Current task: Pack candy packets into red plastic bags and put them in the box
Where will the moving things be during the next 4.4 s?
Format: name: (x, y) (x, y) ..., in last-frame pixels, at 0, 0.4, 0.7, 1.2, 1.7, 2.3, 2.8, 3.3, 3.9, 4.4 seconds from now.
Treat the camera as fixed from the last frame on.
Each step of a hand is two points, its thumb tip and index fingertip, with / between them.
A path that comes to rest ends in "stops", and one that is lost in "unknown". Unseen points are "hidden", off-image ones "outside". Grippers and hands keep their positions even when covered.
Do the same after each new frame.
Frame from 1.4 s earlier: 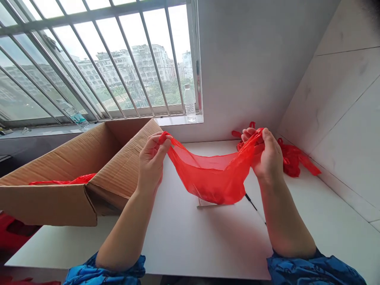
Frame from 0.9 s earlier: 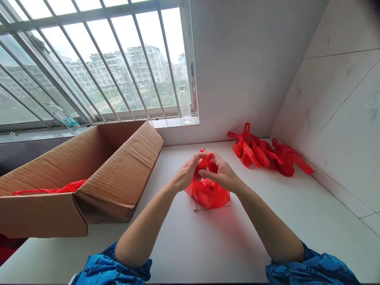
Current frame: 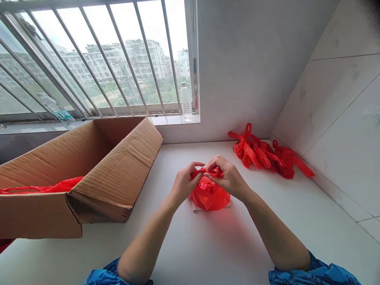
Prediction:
left hand: (202, 174)/(205, 167) (188, 166)/(189, 161) (180, 174)/(178, 167) (206, 188)/(207, 175) (203, 186)/(205, 181) (204, 186)/(205, 183) (204, 186)/(205, 184) (204, 187)/(204, 184) (205, 190)/(205, 188) unknown
right hand: (207, 175)/(209, 173) (218, 186)/(220, 189) (238, 198)/(233, 198) (202, 195)/(203, 171) (203, 191)/(204, 175) (203, 190)/(204, 177) (204, 191)/(205, 177) (204, 191)/(205, 177) (205, 195)/(204, 181) (178, 235)/(169, 221)

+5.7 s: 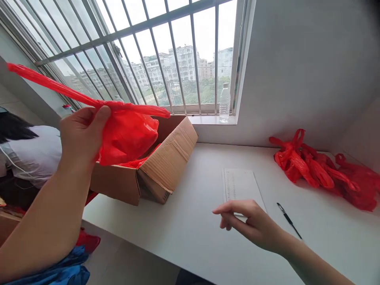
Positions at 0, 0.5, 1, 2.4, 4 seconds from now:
red plastic bag: (126, 135) (124, 139) (126, 150) (176, 159) hidden
open cardboard box: (145, 160) (142, 161) (146, 182) (148, 181) (149, 156)
left hand: (109, 109)/(108, 116) (117, 120)/(115, 122) (131, 133)/(121, 131) (133, 193)/(137, 192) (175, 165)/(175, 145)
right hand: (225, 215)/(214, 216) (132, 183)/(134, 170) (171, 216)/(159, 205) (172, 215)/(160, 211) (206, 174)/(203, 160)

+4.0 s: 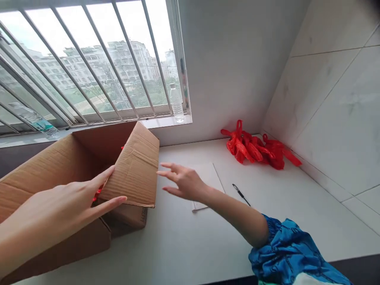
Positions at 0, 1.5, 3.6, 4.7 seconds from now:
red plastic bag: (237, 146) (204, 192) (209, 185) (207, 183)
left hand: (119, 191)/(119, 165) (197, 186)/(197, 189) (198, 196)/(194, 211) (196, 186)/(196, 179)
right hand: (163, 188)/(157, 173) (207, 186)/(205, 187) (211, 183)/(217, 189) (216, 183)/(210, 181)

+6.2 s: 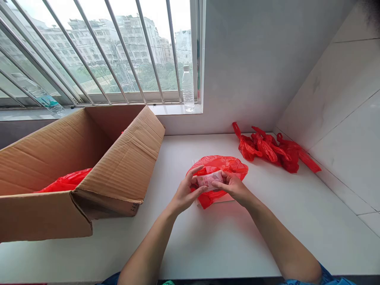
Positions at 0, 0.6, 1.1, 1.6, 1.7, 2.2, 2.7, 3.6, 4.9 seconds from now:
left hand: (207, 187)/(203, 168) (206, 184)/(204, 170) (206, 186)/(204, 170) (210, 190)/(206, 169) (210, 191)/(206, 169) (210, 192)/(208, 176) (210, 192)/(208, 179) (205, 184)/(205, 172) (204, 184)/(204, 182)
right hand: (213, 182)/(210, 180) (210, 187)/(210, 185) (211, 182)/(216, 188) (211, 181)/(219, 188) (211, 181)/(218, 187) (213, 180)/(224, 189) (213, 180)/(222, 190) (214, 179)/(220, 189) (213, 181)/(214, 184)

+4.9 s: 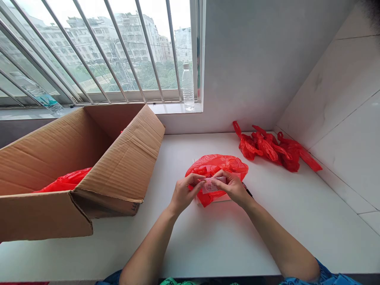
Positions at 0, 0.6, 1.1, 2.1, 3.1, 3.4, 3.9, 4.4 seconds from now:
red plastic bag: (216, 173) (218, 177) (217, 177) (227, 183) (222, 188) (220, 190) (215, 188) (207, 187)
pink candy packet: (213, 184) (218, 172) hidden hidden hidden hidden hidden hidden
left hand: (204, 183)/(204, 181) (199, 180)/(201, 180) (209, 207)/(213, 196) (202, 189)/(197, 180) (222, 162)/(217, 155) (218, 161)/(207, 160) (210, 158)/(214, 155) (188, 163)/(188, 163)
right hand: (213, 180)/(214, 183) (227, 171)/(232, 178) (244, 182)/(245, 173) (259, 137)/(255, 126) (230, 154)/(216, 148) (224, 156)/(212, 155) (218, 162)/(217, 162) (239, 186)/(247, 190)

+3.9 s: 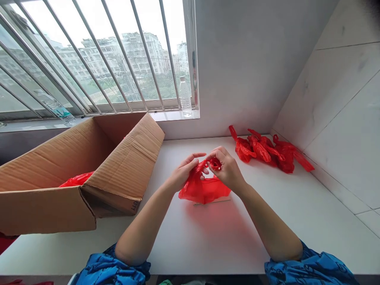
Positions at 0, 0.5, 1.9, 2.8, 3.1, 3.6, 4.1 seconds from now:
red plastic bag: (204, 186) (198, 185) (203, 196) (146, 234) outside (54, 150) (109, 158)
open cardboard box: (84, 172) (84, 172) (84, 172) (84, 172) (84, 172) (72, 189) (74, 199)
left hand: (201, 160)/(206, 157) (182, 164)/(183, 165) (202, 191)/(203, 179) (154, 201)/(147, 203) outside (39, 122)/(49, 121) (108, 146)/(107, 140)
right hand: (208, 163)/(207, 163) (227, 184)/(235, 188) (200, 197)/(201, 178) (195, 205)/(197, 212) (142, 210)/(146, 211) (75, 222)/(78, 206) (112, 240)/(78, 227)

